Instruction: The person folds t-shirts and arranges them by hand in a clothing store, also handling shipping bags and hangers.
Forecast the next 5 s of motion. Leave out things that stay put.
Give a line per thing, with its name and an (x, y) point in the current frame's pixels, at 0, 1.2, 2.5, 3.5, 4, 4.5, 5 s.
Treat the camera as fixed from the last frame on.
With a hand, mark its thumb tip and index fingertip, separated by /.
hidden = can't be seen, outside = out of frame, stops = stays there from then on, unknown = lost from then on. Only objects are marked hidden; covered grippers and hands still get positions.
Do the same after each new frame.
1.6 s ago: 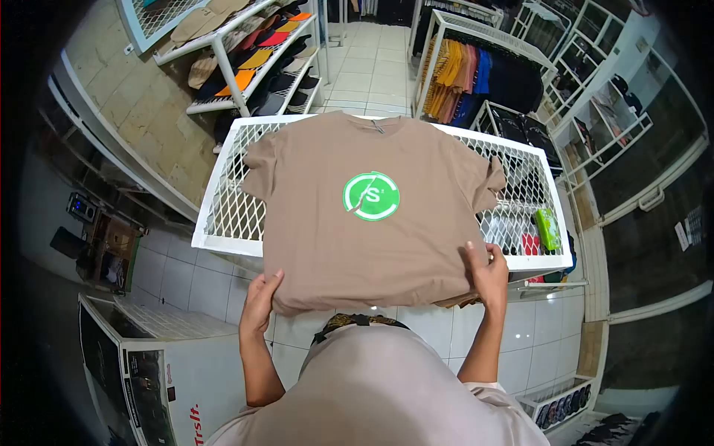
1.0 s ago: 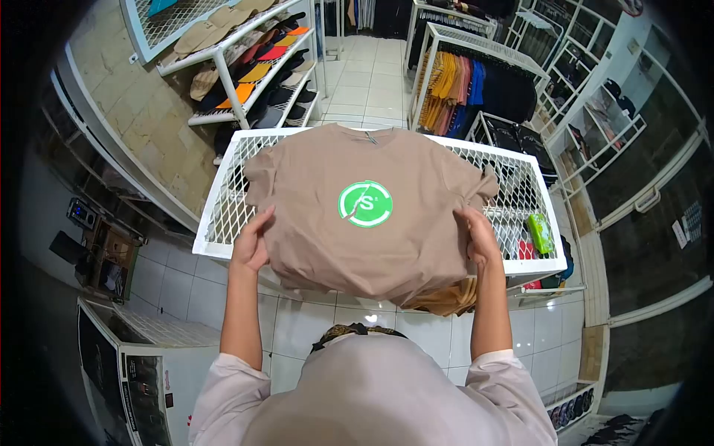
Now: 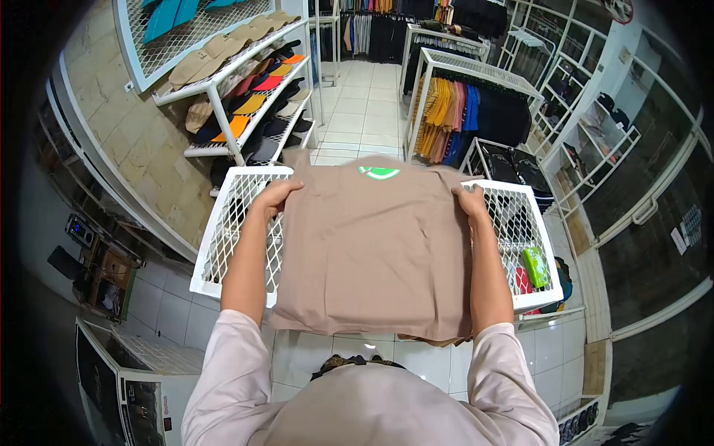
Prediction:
light brown t-shirt with green logo: (377, 217) (367, 220) (371, 241) (346, 271) stops
left hand: (301, 176)/(303, 185) (243, 251)/(253, 255) (268, 322)/(268, 320) (304, 421)/(292, 418) outside outside unknown
right hand: (452, 186)/(471, 182) (515, 245)/(523, 225) (480, 327)/(491, 314) (348, 395)/(344, 393) outside outside unknown

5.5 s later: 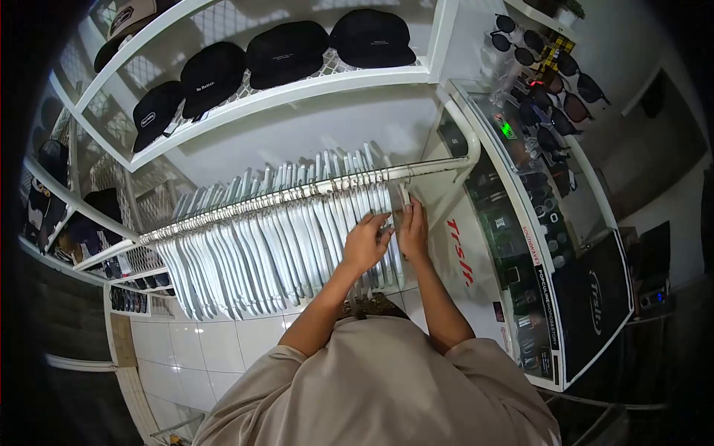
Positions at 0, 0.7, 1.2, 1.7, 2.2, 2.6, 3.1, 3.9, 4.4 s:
white hanger with red label: (400, 212) (450, 330) outside outside outside outside outside outside outside
left hand: (390, 231)/(388, 216) (432, 309)/(453, 298) outside outside outside outside outside outside outside
right hand: (407, 206)/(410, 195) (438, 346)/(455, 336) outside outside outside outside outside outside outside

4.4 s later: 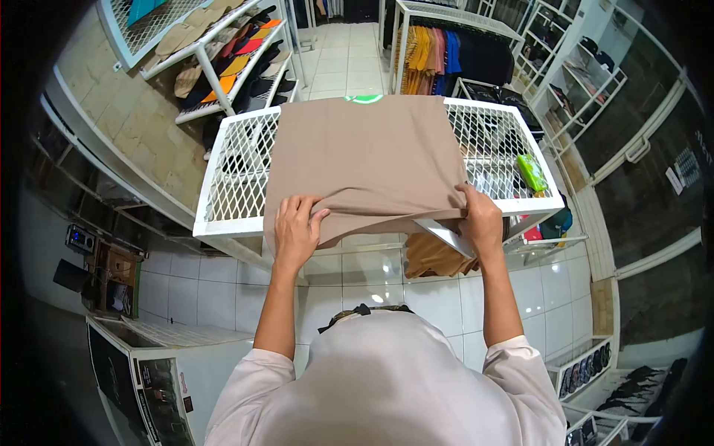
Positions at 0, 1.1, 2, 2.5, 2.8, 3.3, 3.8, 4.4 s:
left hand: (325, 211)/(319, 200) (337, 211)/(325, 207) (330, 205)/(307, 184) (324, 170)/(312, 162) (317, 171)/(305, 175) (319, 173)/(308, 153) (314, 221)/(301, 196) (285, 262)/(289, 258)
right hand: (463, 208)/(460, 190) (413, 203)/(428, 208) (421, 196)/(439, 188) (404, 181)/(415, 176) (402, 181)/(412, 170) (396, 165)/(412, 156) (412, 210)/(428, 185) (475, 257)/(473, 248)

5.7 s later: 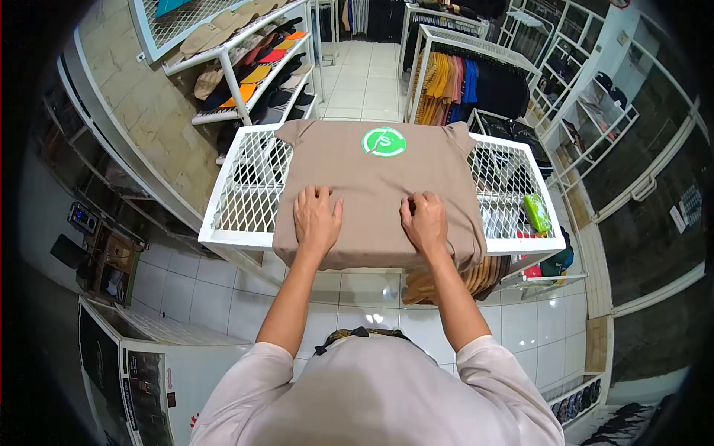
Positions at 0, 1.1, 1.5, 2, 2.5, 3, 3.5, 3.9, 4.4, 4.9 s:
light brown t-shirt with green logo: (379, 184) (380, 190) (383, 210) (386, 207) (383, 212) (379, 208) (368, 198) (379, 201) (381, 188) (368, 195)
white hanger with red label: hidden hidden hidden hidden hidden hidden hidden (382, 125) (387, 93) (425, 67)
left hand: (340, 201)/(329, 193) (298, 253)/(304, 243) (311, 289)/(307, 279) (334, 225)/(318, 212) (336, 205)/(324, 193) (340, 205)/(330, 181) (338, 205)/(327, 182) (339, 206)/(331, 183) (339, 206)/(330, 183) (344, 209)/(343, 186)
right hand: (407, 200)/(413, 204) (449, 260)/(448, 245) (439, 291)/(447, 282) (415, 218)/(424, 216) (421, 205)/(437, 194) (423, 202)/(438, 188) (390, 142)/(394, 144) (381, 127)/(390, 131) (392, 57)/(393, 61) (468, 10)/(467, 10)

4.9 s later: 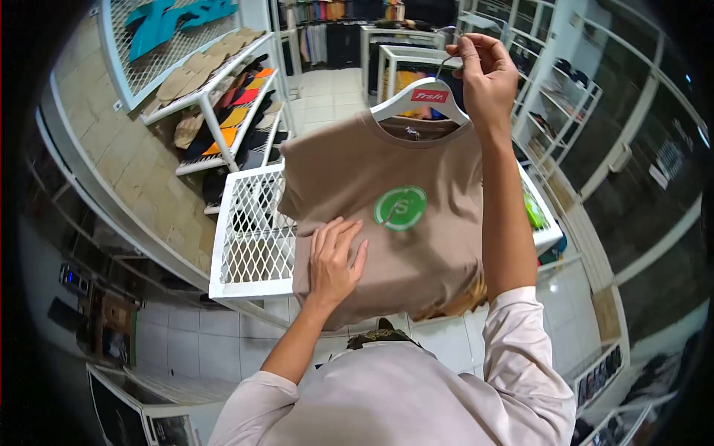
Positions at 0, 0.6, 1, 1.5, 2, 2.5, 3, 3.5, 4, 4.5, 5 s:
light brown t-shirt with green logo: (393, 226) (482, 354) (507, 322) (542, 312) (530, 349) (508, 374) (492, 378) (490, 380) (501, 378) (512, 371) (493, 346)
white hanger with red label: (428, 97) (542, 258) (516, 260) (520, 287) (504, 324) (463, 386) (438, 394) (445, 383) (474, 371) (501, 363) (504, 352)
green clothes brush: (533, 210) (533, 210) (533, 210) (529, 208) (534, 293) (513, 284) (503, 269) (516, 280) (537, 282) (548, 289) (551, 292)
left hand: (362, 243)/(358, 221) (492, 267)/(499, 239) (509, 277)/(504, 259) (530, 283)/(513, 286) (513, 311)/(500, 322) (476, 370)/(461, 381) (453, 379)/(436, 386) (461, 372)/(442, 377) (487, 366)/(480, 355) (482, 373)/(511, 349) (488, 363)/(513, 345)
right hand: (464, 40)/(461, 39) (606, 207)/(603, 194) (543, 279)/(549, 267) (527, 212)/(534, 196) (527, 309)/(544, 278) (504, 300)/(526, 263) (495, 281)/(511, 250) (501, 294)/(524, 265) (536, 287)/(549, 268) (545, 297)/(559, 273) (549, 305)/(559, 279)

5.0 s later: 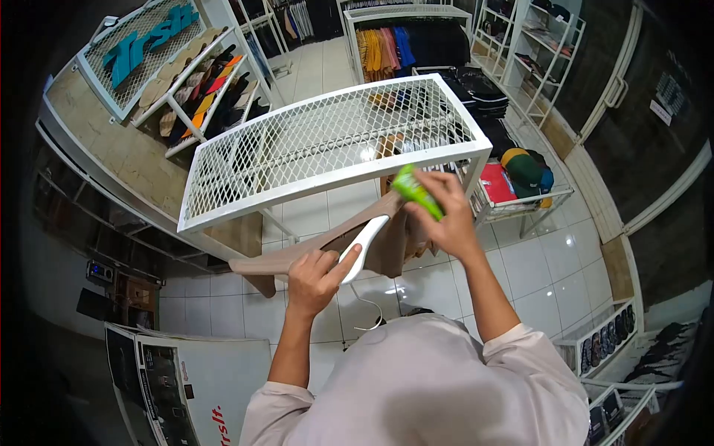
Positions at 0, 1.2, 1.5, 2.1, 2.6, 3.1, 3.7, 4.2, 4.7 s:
light brown t-shirt with green logo: (335, 245) (363, 241) (374, 251) (338, 273) (333, 311) (257, 329) (283, 285) (340, 264) (365, 254)
white hanger with red label: (355, 256) (361, 252) (355, 250) (310, 231) (250, 268) (210, 311) (237, 275) (283, 233) (313, 220)
green clothes brush: (416, 192) (448, 163) (443, 156) (378, 213) (294, 282) (243, 284) (296, 240) (396, 198) (461, 188)
left hand: (340, 267)/(358, 247) (345, 259)/(364, 237) (340, 258)/(358, 236) (329, 240)/(314, 228) (261, 258)/(244, 259) (202, 312)/(216, 318) (226, 271)/(245, 274) (272, 229)/(288, 237) (307, 215)/(318, 228)
right hand: (413, 207)/(417, 173) (447, 166)/(455, 143) (438, 161)/(443, 142) (385, 235)/(369, 204) (310, 307)/(294, 266) (261, 288)/(244, 254) (311, 251)/(307, 212) (389, 209)/(414, 178) (450, 188)/(479, 174)

